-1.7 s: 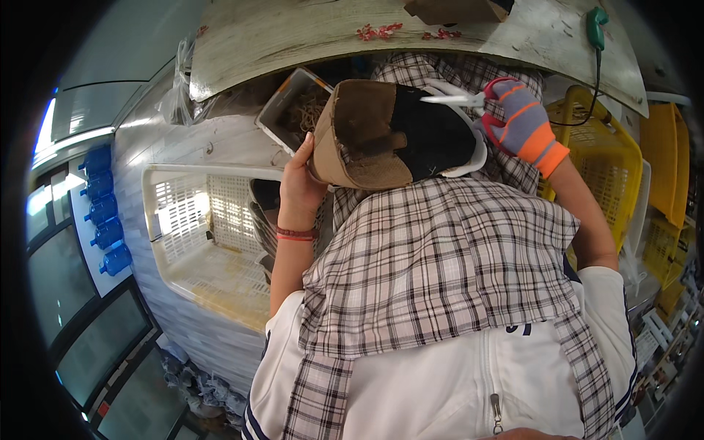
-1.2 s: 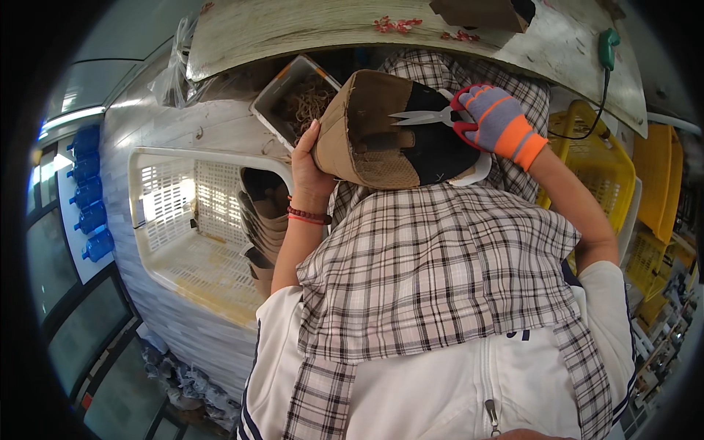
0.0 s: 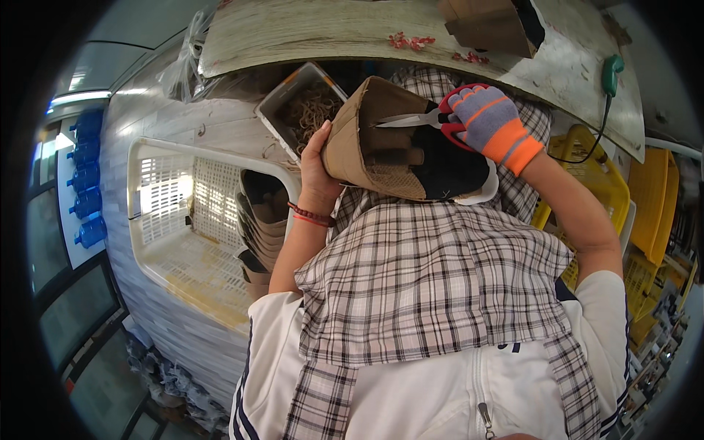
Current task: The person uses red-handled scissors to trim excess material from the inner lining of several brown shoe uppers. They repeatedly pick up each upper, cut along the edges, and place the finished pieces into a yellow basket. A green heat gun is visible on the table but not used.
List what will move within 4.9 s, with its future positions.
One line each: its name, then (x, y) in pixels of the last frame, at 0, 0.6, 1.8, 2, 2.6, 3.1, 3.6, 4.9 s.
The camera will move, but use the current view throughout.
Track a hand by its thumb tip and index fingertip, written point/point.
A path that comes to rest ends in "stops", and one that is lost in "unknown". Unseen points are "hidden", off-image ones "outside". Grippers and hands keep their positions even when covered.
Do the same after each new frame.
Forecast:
brown shoe upper with white toe trim: (398, 143) (400, 140) (392, 151) (379, 155) (378, 160) (379, 164) (383, 163) (371, 166)
red-handled scissors: (433, 119) (435, 112) (437, 125) (418, 159) (400, 165) (426, 175) (419, 181) (402, 172)
left hand: (323, 121)/(347, 122) (324, 122)/(349, 124) (315, 140)/(339, 151) (310, 158)/(333, 166) (310, 168)/(331, 175) (312, 169)/(336, 170) (313, 168)/(339, 169) (335, 191)/(337, 178)
right hand: (458, 128)/(456, 108) (451, 132)/(457, 113) (453, 143)/(453, 125) (440, 169)/(438, 147) (434, 173)/(424, 150) (450, 184)/(451, 160) (445, 188)/(453, 171) (411, 205)/(436, 169)

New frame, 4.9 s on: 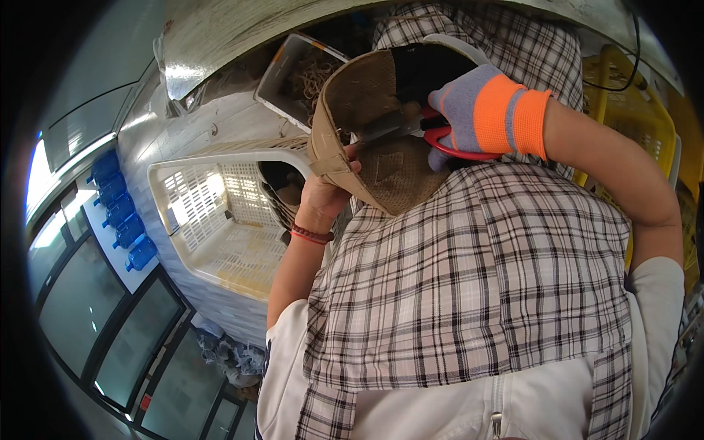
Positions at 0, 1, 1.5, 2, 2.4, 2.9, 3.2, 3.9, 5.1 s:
brown shoe upper with white toe trim: (385, 123) (396, 122) (394, 117) (380, 106) (336, 47) (194, 7) (201, 14) (205, 27) (205, 27)
brown shoe upper with white toe trim: outside outside outside outside outside outside outside (386, 94) (401, 104)
red-handled scissors: (416, 128) (420, 85) (421, 101) (487, 84) (516, 75) outside outside (494, 50) (424, 68)
left hand: (350, 161)/(350, 146) (335, 121)/(333, 105) (325, 122)/(333, 107) (281, 122)/(301, 98) (352, 199)/(346, 177) (216, 52)/(207, 58) (218, 22)/(211, 11) (328, 95)/(325, 78) (342, 99)/(343, 81)
right hand: (433, 166)/(457, 116) (404, 109)/(467, 118) (431, 120)/(463, 109) (498, 111)/(492, 107) (505, 90)/(493, 79) outside outside (495, 81)/(500, 62) (466, 74)/(448, 44)

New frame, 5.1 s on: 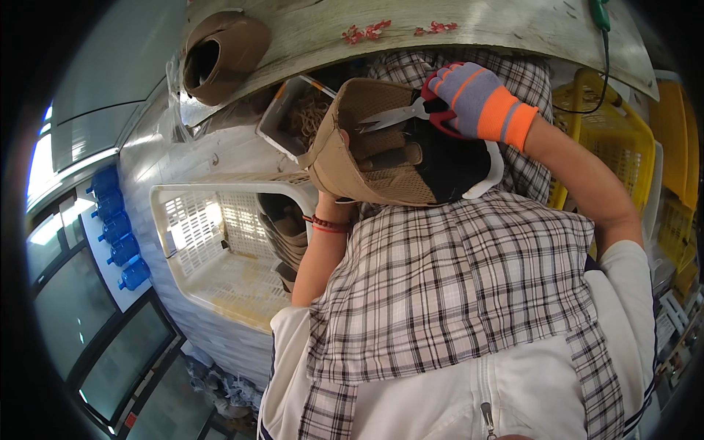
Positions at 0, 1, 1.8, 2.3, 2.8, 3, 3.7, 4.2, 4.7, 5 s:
brown shoe upper with white toe trim: (396, 143) (395, 143) (396, 147) (397, 147) (397, 148) (395, 145) (377, 144) stops
red-handled scissors: (418, 110) (415, 113) (458, 114) (452, 114) (467, 101) (466, 129) (418, 151) stops
left hand: (344, 137)/(345, 120) (335, 140)/(340, 122) (338, 131)/(348, 115) (339, 131)/(349, 116) (338, 133)/(350, 123) (336, 132)/(351, 117) (342, 178)/(343, 173) stops
right hand: (455, 114)/(438, 87) (448, 116)/(439, 95) (484, 117)/(477, 95) (481, 113)/(469, 95) (485, 108)/(482, 93) (485, 126)/(481, 111) (446, 154)/(441, 130) (454, 147)/(440, 127) stops

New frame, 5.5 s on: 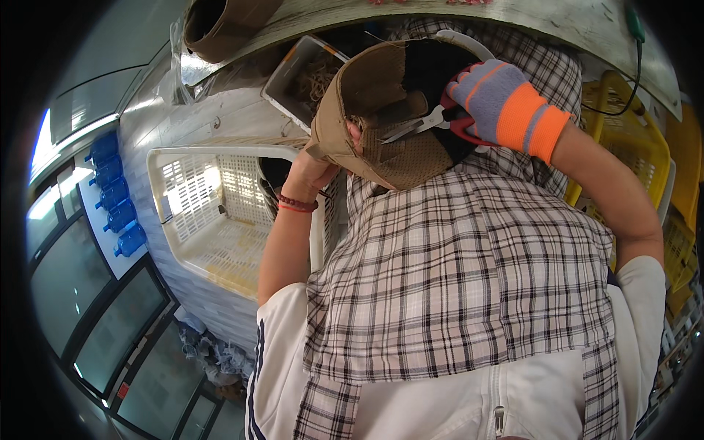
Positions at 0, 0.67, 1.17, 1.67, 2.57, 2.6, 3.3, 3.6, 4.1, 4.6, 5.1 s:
brown shoe upper with white toe trim: (391, 110) (388, 109) (389, 107) (391, 108) (401, 106) (400, 108) (407, 109) (400, 113) (401, 117) (399, 108) (401, 108)
red-handled scissors: (436, 118) (417, 111) (418, 113) (442, 121) (617, 32) (622, 32) (567, 56) (448, 107) (417, 115) (447, 99) (422, 75)
left hand: (358, 151)/(352, 136) (345, 140)/(353, 133) (349, 149)/(351, 130) (352, 144)/(358, 133) (359, 125)/(353, 107) (356, 125)/(352, 109) (352, 136)/(358, 129) (358, 145)/(363, 128) (358, 141)/(358, 124) (350, 124)/(351, 107) (351, 100)/(353, 85)
right hand: (472, 114)/(457, 95) (445, 114)/(443, 91) (446, 115)/(441, 91) (477, 122)/(463, 96) (575, 51)/(583, 51) (580, 46)/(589, 48) (551, 67)/(549, 60) (464, 161)/(479, 103) (446, 158)/(463, 109) (468, 133)/(491, 117) (434, 99)/(473, 114)

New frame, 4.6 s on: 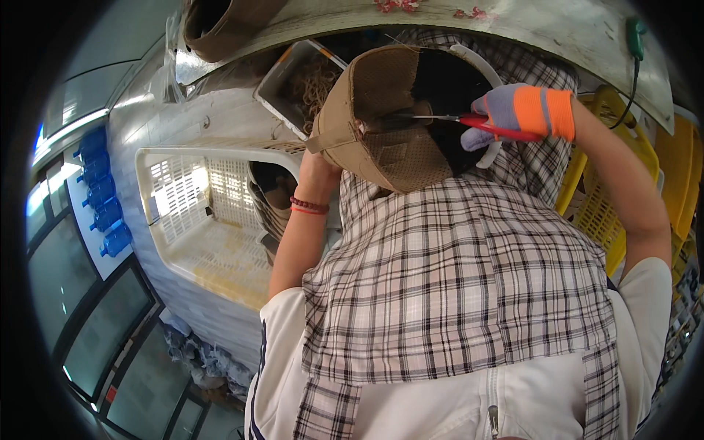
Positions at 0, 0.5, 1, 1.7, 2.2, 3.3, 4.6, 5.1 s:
brown shoe upper with white toe trim: (398, 117) (401, 115) (404, 116) (449, 134) outside hidden hidden hidden
red-handled scissors: (456, 119) (436, 94) (444, 123) (575, 4) (589, 8) stops
green corded heat gun: (635, 37) (635, 37) (635, 37) (635, 37) hidden (613, 99) (646, 80) (631, 114)
left hand: (349, 131)/(350, 113) (351, 106)/(353, 91) (356, 103)/(347, 83) (353, 116)/(362, 63) (428, 42)/(442, 19) outside (530, 59)/(534, 42) (533, 7)/outside
right hand: (467, 146)/(488, 130) (436, 112)/(472, 127) (446, 153)/(472, 126) (558, 16)/(570, 12) (614, 25)/(629, 25) (604, 127)/(607, 109) (627, 105)/(621, 91) (621, 117)/(616, 119)

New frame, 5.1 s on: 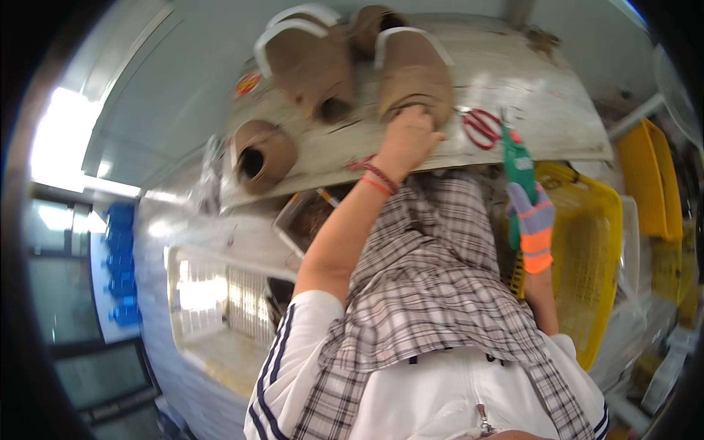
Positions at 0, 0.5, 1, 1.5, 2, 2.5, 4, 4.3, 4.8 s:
brown shoe upper with white toe trim: (264, 156) (262, 151) (305, 134) (341, 126) (327, 114) (346, 121) (377, 236) (381, 239) (386, 240)
red-handled scissors: (473, 121) (473, 121) (473, 121) (473, 121) (473, 121) (473, 121) (477, 117) (504, 127) (429, 203)
green corded heat gun: (519, 176) (502, 176) (427, 192) (425, 182) (429, 153) (435, 119) (503, 117) stops
left hand: (440, 138)/(426, 128) (265, 176)/(253, 171) (278, 193)/(277, 175) (322, 180)/(319, 162) (352, 184)/(337, 170) (350, 207)/(345, 198) (315, 239)/(331, 234) (316, 238)/(329, 236) (321, 226)/(331, 230)
right hand: (513, 183)/(516, 186) (499, 193)/(502, 193) (431, 224)/(442, 189) (423, 219)/(439, 178) (423, 192)/(437, 168) (434, 157)/(441, 150) (484, 125)/(492, 114) (498, 141)/(507, 133) (441, 213)/(436, 186)

